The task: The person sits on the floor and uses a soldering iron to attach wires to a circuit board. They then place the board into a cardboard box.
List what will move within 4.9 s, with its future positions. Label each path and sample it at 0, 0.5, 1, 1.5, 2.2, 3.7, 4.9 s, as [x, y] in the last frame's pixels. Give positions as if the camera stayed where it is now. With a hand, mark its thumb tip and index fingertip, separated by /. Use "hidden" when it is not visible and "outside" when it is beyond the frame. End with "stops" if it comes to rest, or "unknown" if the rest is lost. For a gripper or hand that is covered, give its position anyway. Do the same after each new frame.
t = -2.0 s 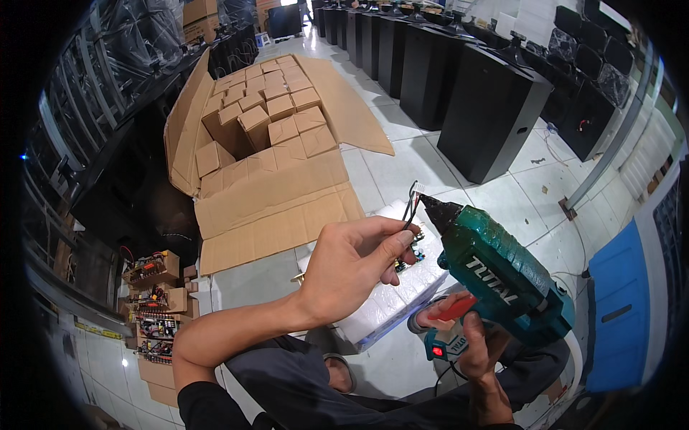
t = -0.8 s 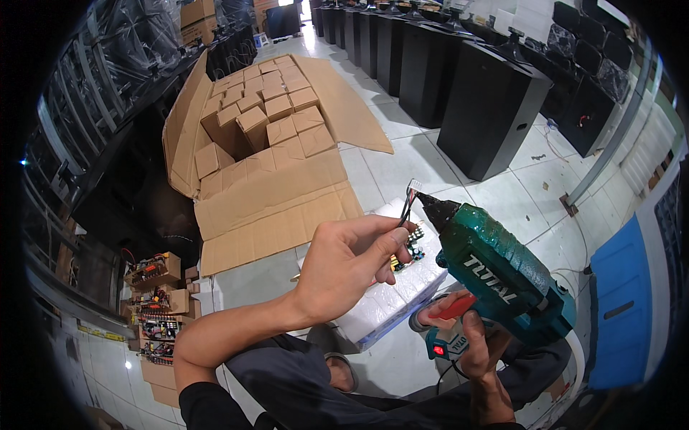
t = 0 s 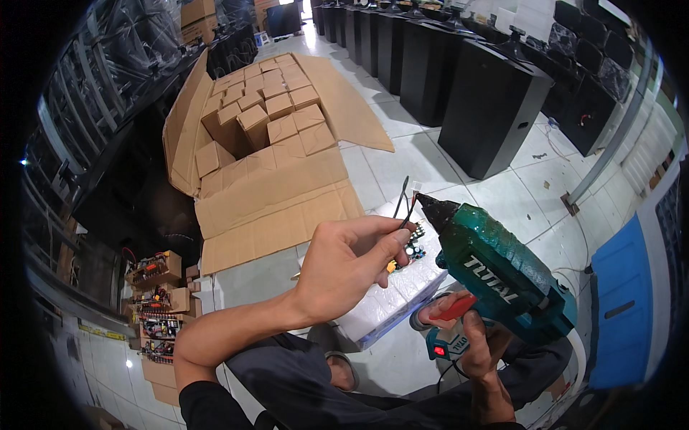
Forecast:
left hand: [403, 236]/[411, 232] [401, 236]/[409, 232] [402, 235]/[409, 228] [398, 233]/[407, 226] [396, 228]/[407, 223] [392, 223]/[406, 229] [391, 221]/[407, 229]

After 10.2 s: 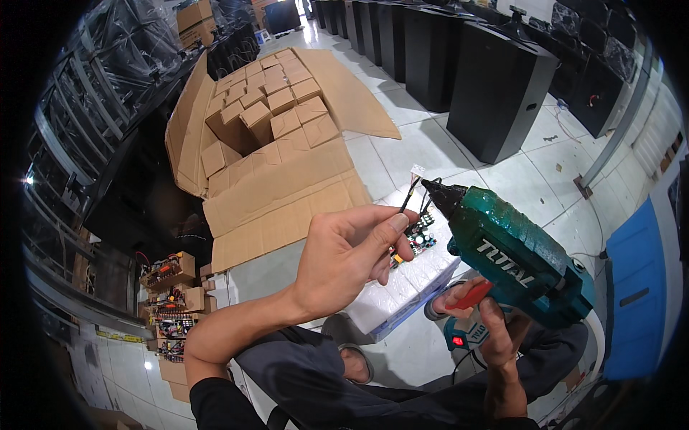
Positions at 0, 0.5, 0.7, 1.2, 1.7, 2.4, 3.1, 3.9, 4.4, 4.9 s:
teal hot glue gun: [514, 255] [519, 259] [518, 259] [511, 266] [517, 265] [518, 260] [508, 277] [508, 268] stops
left hand: [401, 217]/[415, 220] [402, 218]/[416, 220] [403, 221]/[417, 222] [403, 224]/[414, 221] [402, 225]/[404, 225] [396, 214]/[404, 217] [392, 223]/[391, 227] stops
right hand: [478, 300]/[468, 286] [476, 308]/[465, 295] [476, 307]/[465, 292] [481, 311]/[475, 289] [484, 308]/[478, 287] [485, 310]/[480, 284] [471, 317]/[459, 290] [474, 305]/[466, 289] stops

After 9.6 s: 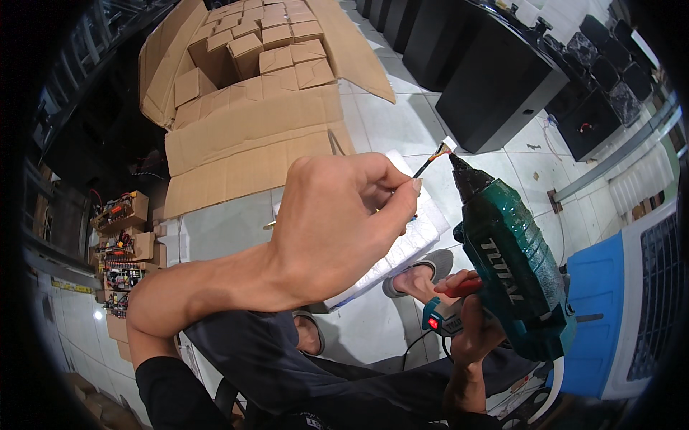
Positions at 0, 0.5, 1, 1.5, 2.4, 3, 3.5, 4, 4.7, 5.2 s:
right hand: [467, 293]/[464, 275] [464, 294]/[461, 274] [467, 295]/[465, 275] [468, 296]/[465, 276] [465, 297]/[458, 282] [466, 298]/[452, 287] [458, 298]/[453, 283] [468, 297]/[463, 282] [464, 297]/[457, 282] [468, 297]/[456, 285]

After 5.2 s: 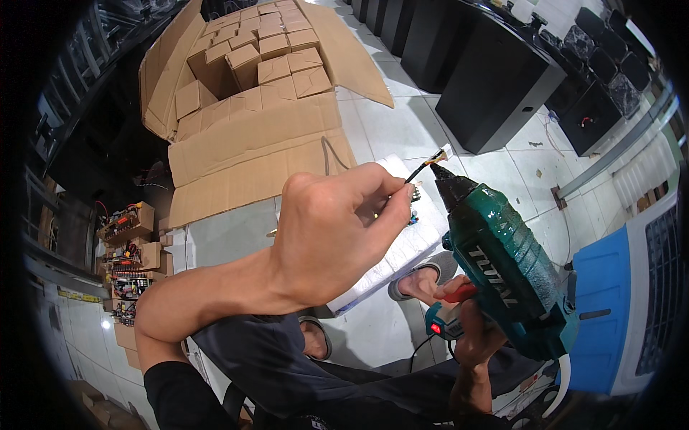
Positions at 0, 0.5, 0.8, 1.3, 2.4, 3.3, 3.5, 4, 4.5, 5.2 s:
left hand: [402, 196]/[395, 193] [407, 198]/[400, 195] [407, 197]/[403, 192] [411, 196]/[406, 191] [405, 192]/[403, 194] [403, 184]/[404, 199] stops
right hand: [468, 298]/[455, 286] [471, 298]/[462, 283] [468, 301]/[458, 282] [473, 296]/[468, 277] [467, 301]/[466, 278] [462, 301]/[458, 282] [458, 299]/[457, 280] [464, 307]/[462, 283] [461, 308]/[459, 280] [462, 305]/[459, 278]

